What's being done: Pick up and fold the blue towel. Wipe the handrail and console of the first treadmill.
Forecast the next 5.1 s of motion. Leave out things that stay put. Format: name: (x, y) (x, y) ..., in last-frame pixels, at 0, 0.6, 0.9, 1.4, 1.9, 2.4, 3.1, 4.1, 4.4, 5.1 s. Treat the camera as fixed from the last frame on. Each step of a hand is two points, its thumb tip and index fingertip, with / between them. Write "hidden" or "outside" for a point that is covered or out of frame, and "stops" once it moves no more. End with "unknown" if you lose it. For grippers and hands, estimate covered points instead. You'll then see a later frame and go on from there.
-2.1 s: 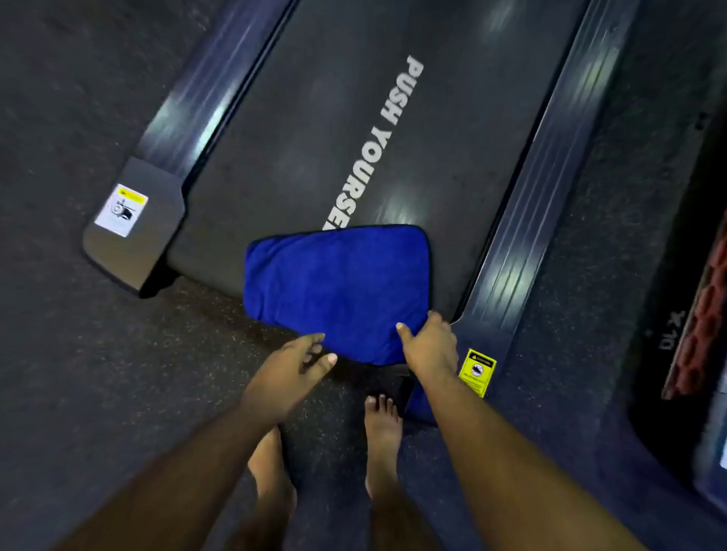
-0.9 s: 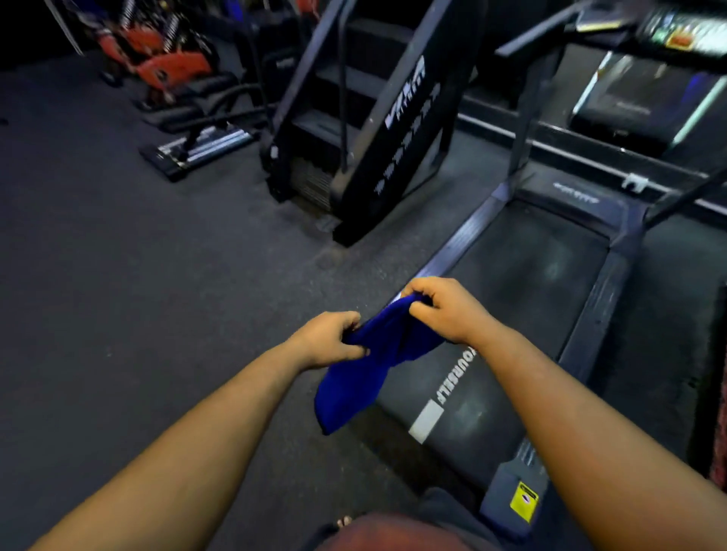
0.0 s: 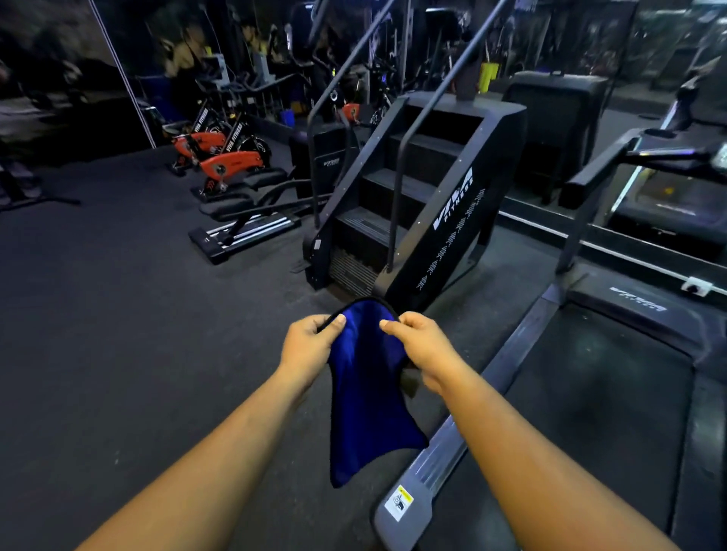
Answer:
blue and dark grey towel: (369, 386) (300, 293) (340, 251) (404, 224) (440, 201) (510, 178) (560, 177) (574, 170) (574, 174) (581, 175)
left hand: (342, 315)/(347, 326) (324, 260)/(331, 250) (353, 185)/(359, 184) (405, 206)/(412, 204) (442, 188)/(444, 181) (517, 165)/(517, 165) (586, 163)/(590, 168) (573, 155)/(603, 158) (571, 158)/(604, 150) (572, 151)/(609, 147)
right hand: (376, 322)/(394, 336) (339, 259)/(340, 254) (356, 239)/(359, 231) (414, 206)/(423, 207) (463, 193)/(465, 199) (534, 167)/(548, 164) (598, 158)/(601, 161) (588, 161)/(595, 169) (592, 159)/(596, 171) (598, 162)/(605, 170)

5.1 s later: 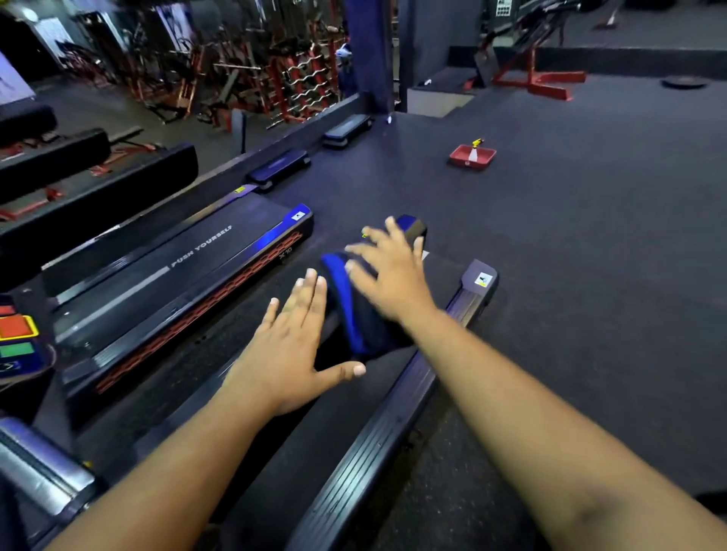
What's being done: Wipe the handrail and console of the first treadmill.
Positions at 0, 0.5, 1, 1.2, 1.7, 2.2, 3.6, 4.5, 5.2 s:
blue and dark grey towel: (366, 302) (375, 288) (387, 279) (361, 310) (370, 290) (366, 292) (337, 329) (334, 319) (306, 341)
left hand: (363, 365)/(316, 274) (365, 367)/(321, 276) (370, 371)/(325, 278) (368, 376)/(324, 278) (367, 382)/(313, 274) (349, 385)/(305, 289) (327, 420)/(290, 308) (319, 406)/(274, 304) (201, 542)/(176, 396)
right hand: (351, 265)/(351, 248) (362, 242)/(362, 228) (395, 243)/(422, 224) (369, 282)/(405, 277) (346, 268)/(358, 237) (330, 303)/(344, 276) (344, 317)/(382, 306) (307, 323)/(313, 290) (273, 323)/(288, 302)

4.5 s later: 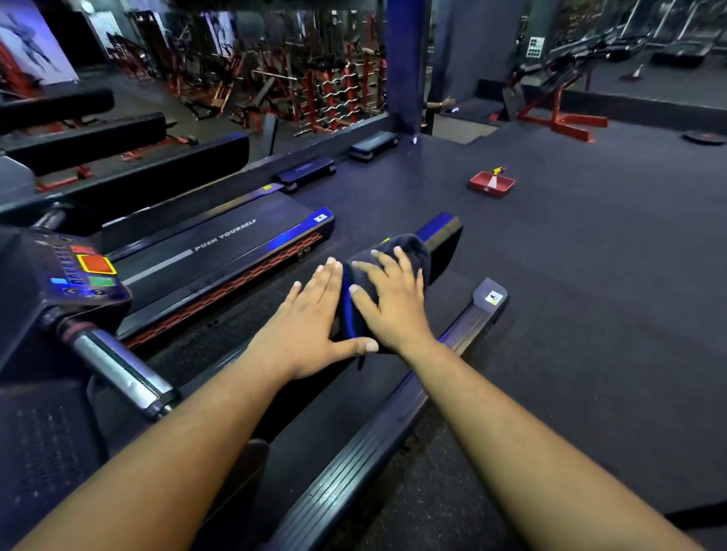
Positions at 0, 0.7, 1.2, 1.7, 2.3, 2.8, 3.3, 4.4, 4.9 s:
blue and dark grey towel: (383, 286) (357, 302) (328, 328) (303, 360) (281, 372) (218, 422) (138, 485) outside outside
left hand: (375, 345)/(338, 263) (285, 425)/(258, 321) (279, 417)/(256, 316) (284, 419)/(263, 319) (224, 464)/(198, 348) outside/(46, 489) outside outside outside
right hand: (362, 284)/(366, 261) (335, 280)/(343, 268) (284, 338)/(304, 299) (271, 373)/(333, 342) (261, 371)/(270, 326) (176, 417)/(201, 377) (98, 488)/(139, 421) outside outside

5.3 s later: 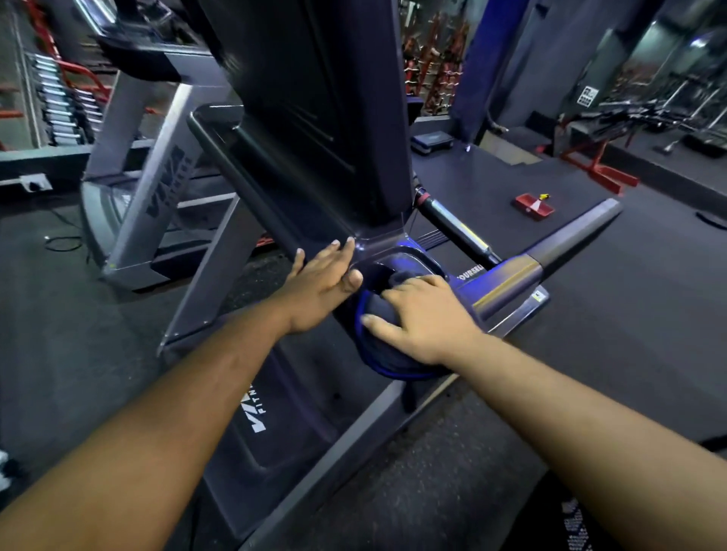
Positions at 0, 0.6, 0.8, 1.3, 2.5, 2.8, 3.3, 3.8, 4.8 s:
blue and dark grey towel: (403, 326) (409, 275) (400, 285) (402, 308) (403, 321) (449, 306) (474, 299) (492, 275) (488, 249)
left hand: (358, 276)/(351, 239) (362, 277)/(352, 239) (360, 275)/(350, 237) (356, 268)/(351, 236) (360, 278)/(349, 237) (364, 283)/(349, 239) (415, 321)/(387, 252) (500, 305)/(460, 246) (497, 277)/(443, 227)
right hand: (370, 314)/(394, 313) (382, 272)/(414, 229) (359, 288)/(383, 245) (357, 295)/(365, 282) (361, 326)/(384, 307) (435, 313)/(450, 279) (449, 293)/(470, 270) (480, 263)/(485, 244) (500, 228)/(493, 227)

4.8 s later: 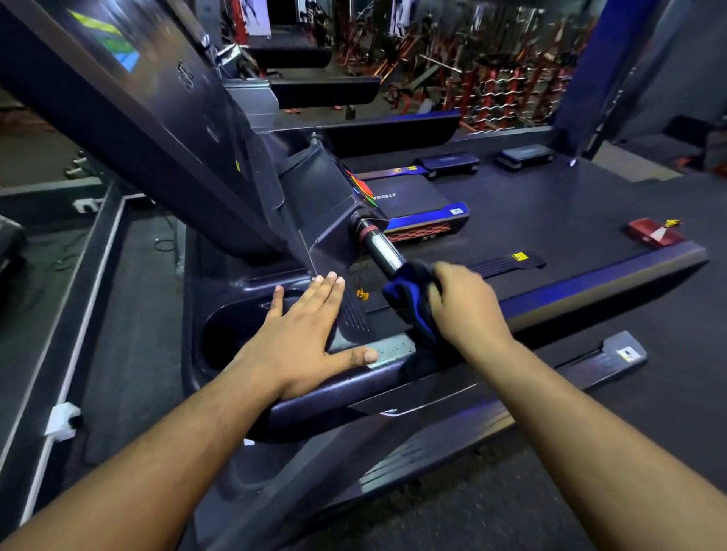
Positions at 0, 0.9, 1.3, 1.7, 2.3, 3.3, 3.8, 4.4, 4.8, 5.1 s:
blue and dark grey towel: (418, 304) (382, 264) (392, 279) (392, 273) (410, 330) (409, 371) (435, 396) (680, 377) outside outside
left hand: (372, 351)/(340, 274) (373, 351)/(337, 274) (372, 352)/(335, 276) (369, 348)/(336, 274) (308, 373)/(307, 281) (251, 436)/(274, 320) (377, 399)/(388, 302) (699, 345)/(713, 342) outside outside
right hand: (433, 279)/(432, 276) (374, 280)/(369, 236) (387, 297)/(381, 257) (396, 282)/(388, 260) (405, 345)/(411, 310) (390, 386)/(410, 353) (438, 371)/(442, 356) outside/(708, 346) outside outside

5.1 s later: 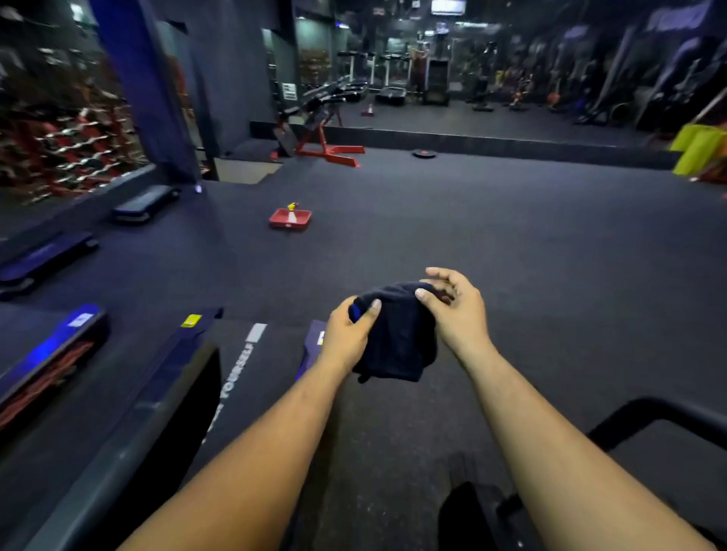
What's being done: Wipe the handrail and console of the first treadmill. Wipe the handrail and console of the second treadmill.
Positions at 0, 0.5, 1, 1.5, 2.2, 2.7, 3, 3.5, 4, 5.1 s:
blue and dark grey towel: (395, 332) (388, 254) (283, 222) (163, 223) (69, 236) (85, 319) (151, 350) (109, 437) outside outside
left hand: (381, 299)/(379, 302) (387, 223)/(383, 227) (273, 223)/(262, 219) (150, 234)/(138, 236) (49, 235)/(51, 243) (155, 326)/(154, 340) (165, 383)/(157, 421) (89, 465)/(88, 532) outside outside
right hand: (418, 294)/(427, 276) (406, 224)/(400, 243) (284, 203)/(283, 204) (157, 207)/(151, 199) (85, 229)/(42, 241) (80, 314)/(46, 344) (126, 334)/(144, 389) (105, 418)/(78, 488) outside unknown

